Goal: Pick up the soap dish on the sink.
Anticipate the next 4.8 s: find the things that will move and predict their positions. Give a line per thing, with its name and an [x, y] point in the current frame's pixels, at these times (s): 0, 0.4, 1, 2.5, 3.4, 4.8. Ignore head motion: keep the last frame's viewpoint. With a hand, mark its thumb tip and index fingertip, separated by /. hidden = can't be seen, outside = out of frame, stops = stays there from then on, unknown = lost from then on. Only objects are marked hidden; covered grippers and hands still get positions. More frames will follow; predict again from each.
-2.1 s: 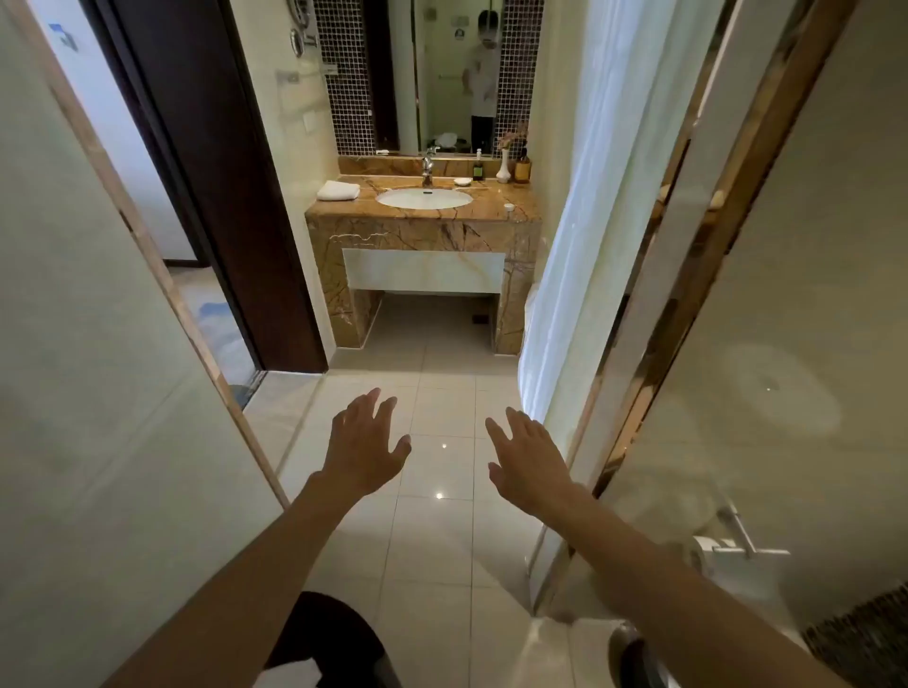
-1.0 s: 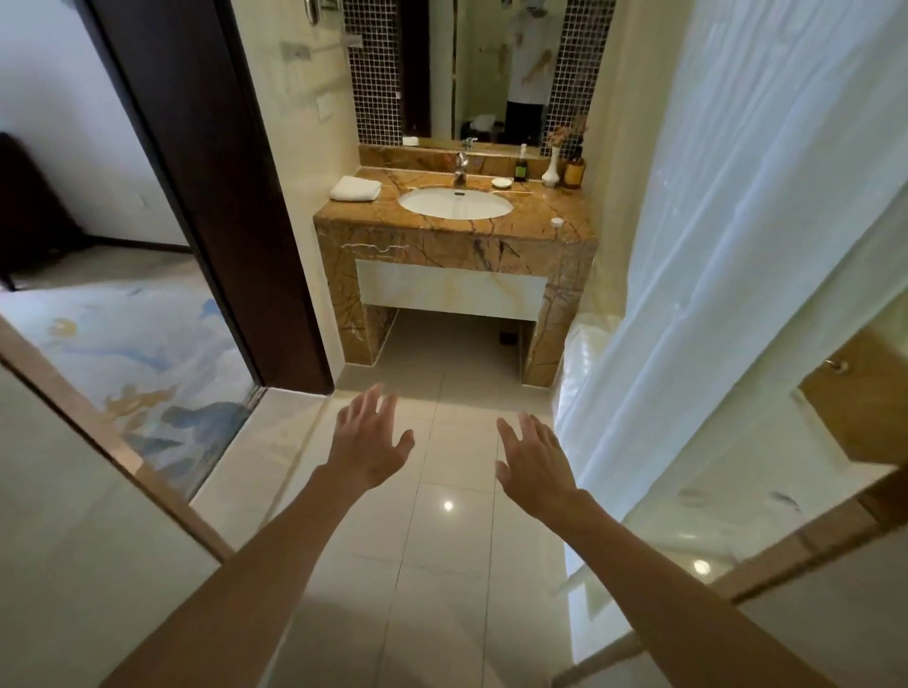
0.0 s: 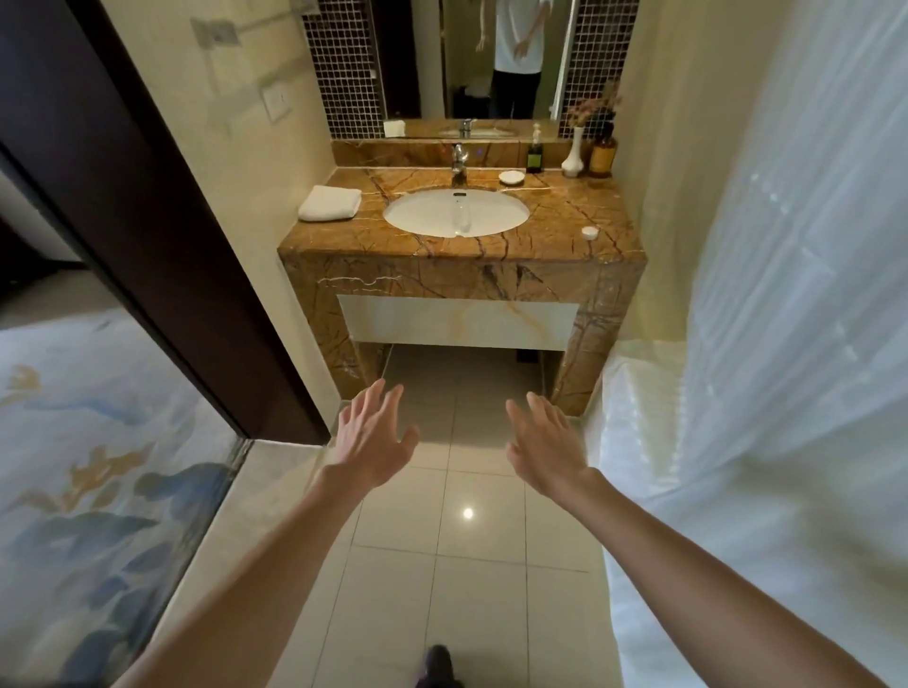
left hand: [415, 423]/[398, 382] [415, 333]/[404, 302] [440, 256]/[433, 232] [504, 171]/[501, 159] [499, 164]/[496, 166] [498, 187]/[500, 185]
right hand: [515, 437]/[511, 398] [485, 360]/[491, 325] [497, 280]/[502, 255] [535, 179]/[539, 161] [529, 167]/[526, 168] [522, 177]/[518, 178]

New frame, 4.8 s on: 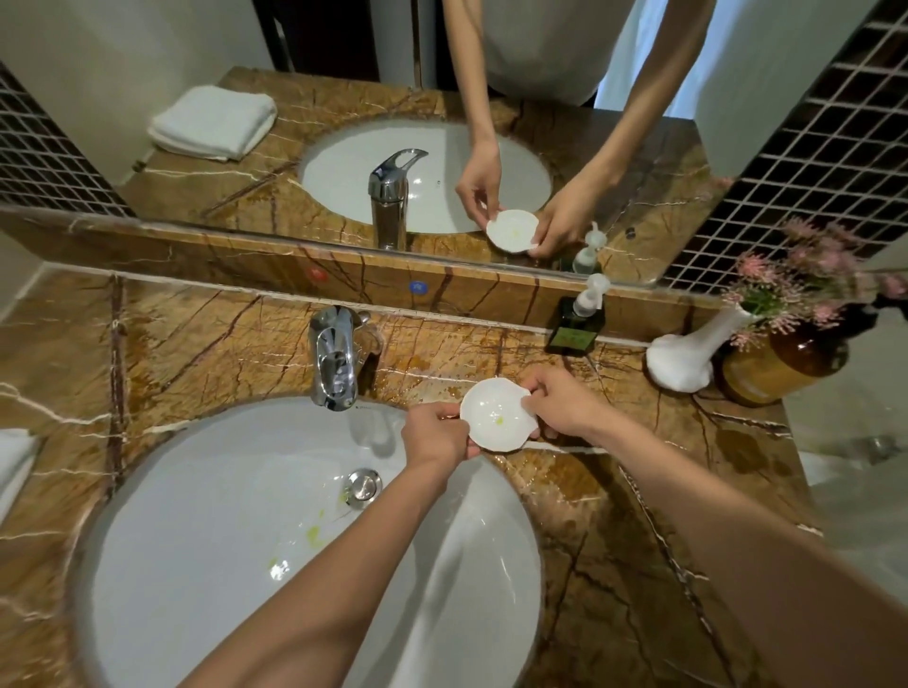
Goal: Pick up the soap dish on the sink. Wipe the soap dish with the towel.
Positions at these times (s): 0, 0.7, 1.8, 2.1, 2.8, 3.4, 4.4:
small white soap dish: [498, 414] [420, 480] [261, 508] [160, 497] [54, 473] outside [20, 438]
folded white towel: [14, 465] [14, 465] [14, 465] [14, 465] outside outside outside
left hand: [460, 432]/[466, 414] [281, 512]/[282, 487] outside outside outside outside outside
right hand: [531, 401]/[521, 398] [455, 466]/[448, 466] [300, 522]/[292, 513] [200, 511]/[198, 499] [95, 471]/[98, 466] [27, 459]/[11, 456] [55, 430]/[52, 429]

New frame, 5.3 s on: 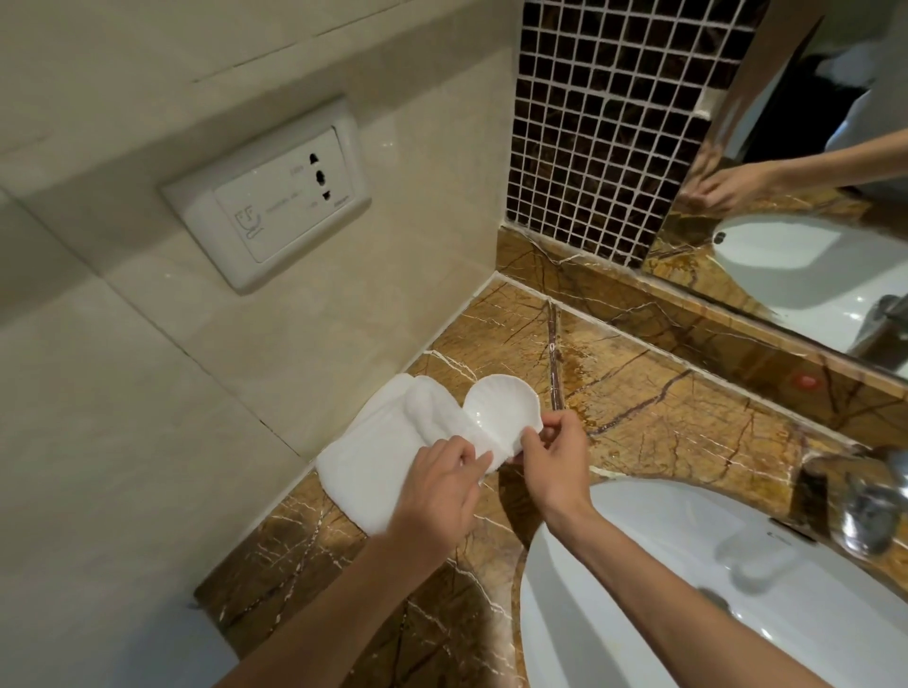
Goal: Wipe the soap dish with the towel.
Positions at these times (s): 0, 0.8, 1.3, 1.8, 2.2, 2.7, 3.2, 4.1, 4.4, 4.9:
small white soap dish: [502, 411] [454, 416] [390, 439] [377, 435] [380, 436] [377, 437] [379, 437] [404, 432] [400, 427] [378, 452]
folded white towel: [394, 448] [410, 479] [418, 480] [423, 469] stops
left hand: [470, 481]/[488, 458] [430, 428]/[428, 423] [372, 457]/[358, 436] [372, 458]/[383, 429] [371, 461]/[367, 432] [373, 464]/[369, 434] [375, 463]/[374, 436] [402, 455]/[382, 441] [426, 416]/[395, 419] [378, 432]/[392, 428]
right hand: [530, 429]/[534, 423] [483, 418]/[485, 412] [439, 403]/[432, 409] [394, 441]/[381, 439] [408, 454]/[391, 446] [404, 440]/[390, 430] [411, 445]/[396, 438] [444, 402]/[435, 398] [426, 403]/[418, 395] [410, 407]/[400, 399]

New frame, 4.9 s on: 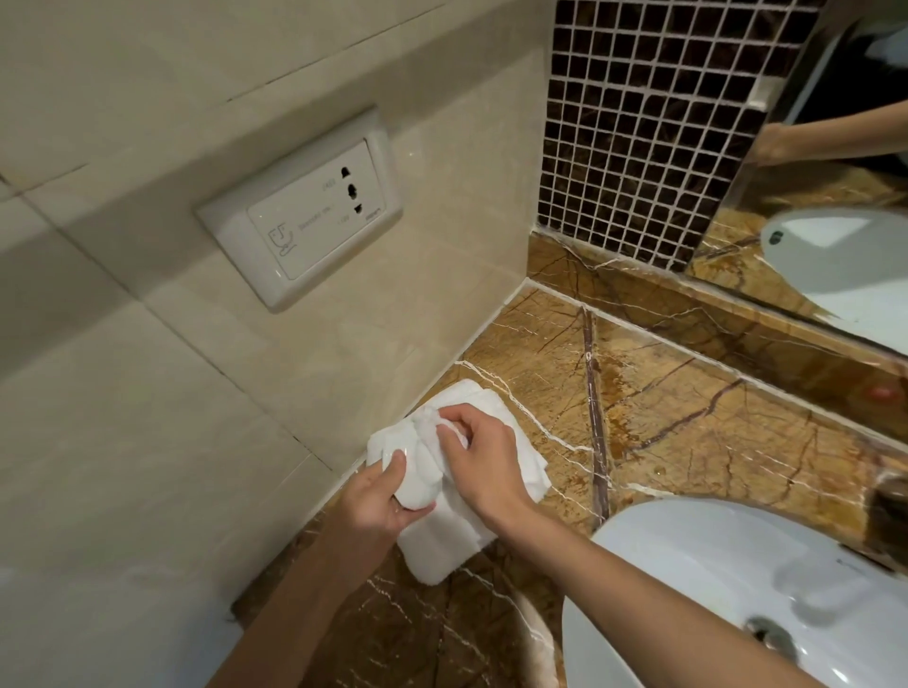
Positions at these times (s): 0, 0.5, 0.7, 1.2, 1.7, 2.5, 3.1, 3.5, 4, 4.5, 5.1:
small white soap dish: [411, 468] [384, 452] [385, 448] [394, 465] [389, 462] [415, 472] [398, 456] [417, 467] [417, 476] [415, 480] [438, 461]
left hand: [411, 449]/[424, 442] [390, 437]/[429, 442] [377, 442]/[427, 450] [403, 461]/[419, 461] [373, 443]/[419, 446] [415, 455]/[431, 454] [391, 447]/[415, 447] [429, 503]/[414, 464] [401, 489]/[412, 484] [399, 500]/[395, 468] [420, 482]/[408, 457]
right hand: [444, 422]/[433, 413] [430, 458]/[414, 448] [414, 473]/[401, 446] [413, 446]/[402, 420] [434, 492]/[409, 474] [442, 434]/[435, 436] [448, 442]/[444, 446] [468, 419]/[459, 422] [442, 474]/[427, 460] [465, 485]/[444, 478] [514, 428]/[509, 408]

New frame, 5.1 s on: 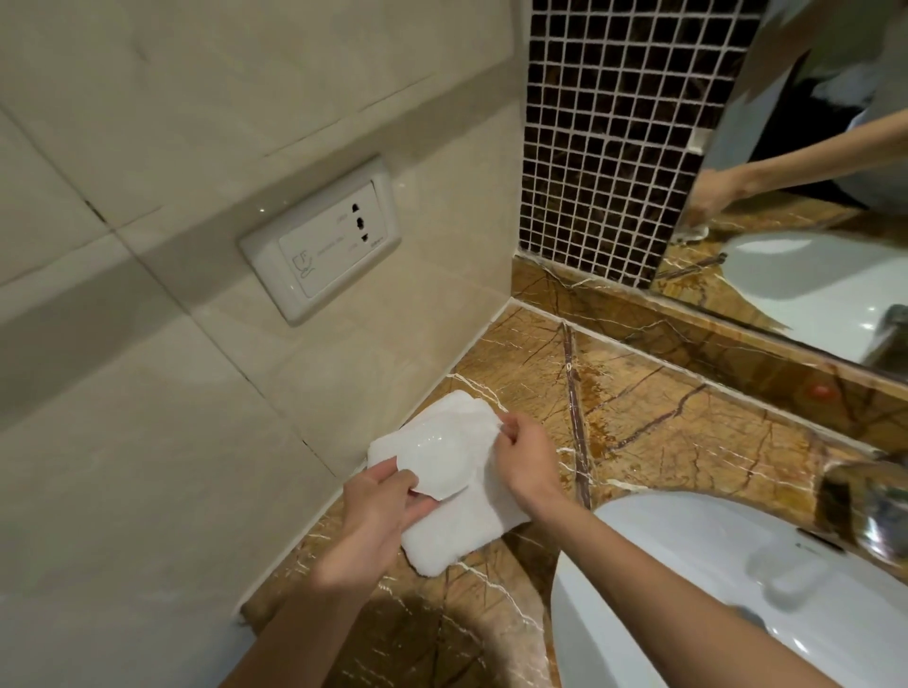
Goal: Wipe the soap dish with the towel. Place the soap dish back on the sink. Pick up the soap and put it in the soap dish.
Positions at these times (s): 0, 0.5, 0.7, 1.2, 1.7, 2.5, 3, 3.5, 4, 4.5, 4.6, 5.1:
small white soap dish: [434, 462] [549, 455] [612, 487] outside outside outside outside outside stops
folded white towel: [454, 485] [443, 452] stops
left hand: [418, 482]/[406, 460] [527, 471]/[521, 452] [598, 460]/[587, 452] [876, 634]/[897, 659] outside outside outside outside outside unknown
right hand: [502, 430]/[497, 413] [591, 447]/[578, 466] [657, 473]/[638, 490] outside outside outside outside outside outside unknown

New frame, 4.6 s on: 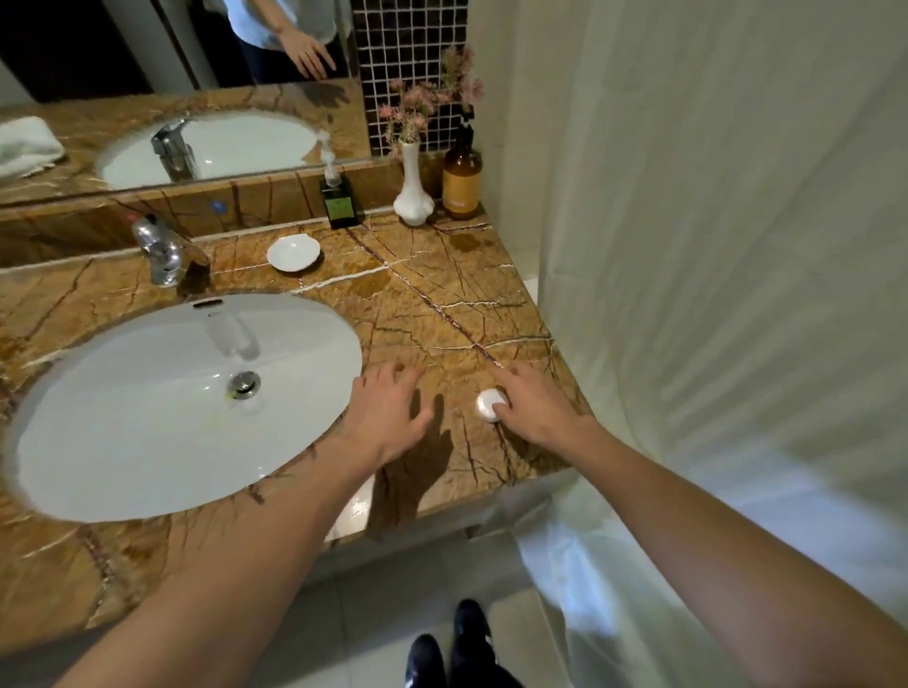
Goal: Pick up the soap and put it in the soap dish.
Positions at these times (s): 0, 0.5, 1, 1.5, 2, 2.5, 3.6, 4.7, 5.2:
round white soap: [491, 404] [484, 405] [557, 391] [534, 378] [403, 322] [318, 277] hidden [309, 252] [302, 253]
round white soap: hidden hidden [500, 408] [478, 386] [337, 328] [271, 292] [285, 249] hidden [294, 248]
left hand: [432, 398]/[422, 362] [458, 422]/[446, 385] [510, 417]/[504, 386] [487, 396]/[477, 368] [348, 330]/[334, 311] [277, 295]/[267, 286] [288, 250]/[273, 232] [308, 253]/[298, 239] [302, 259]/[290, 251]
right hand: [493, 403]/[489, 369] [481, 416]/[469, 380] [551, 395]/[549, 369] [528, 383]/[528, 359] [398, 329]/[398, 307] [311, 278]/[311, 262] [321, 237]/[307, 228] [309, 251]/[297, 243] [309, 249]/[308, 253]

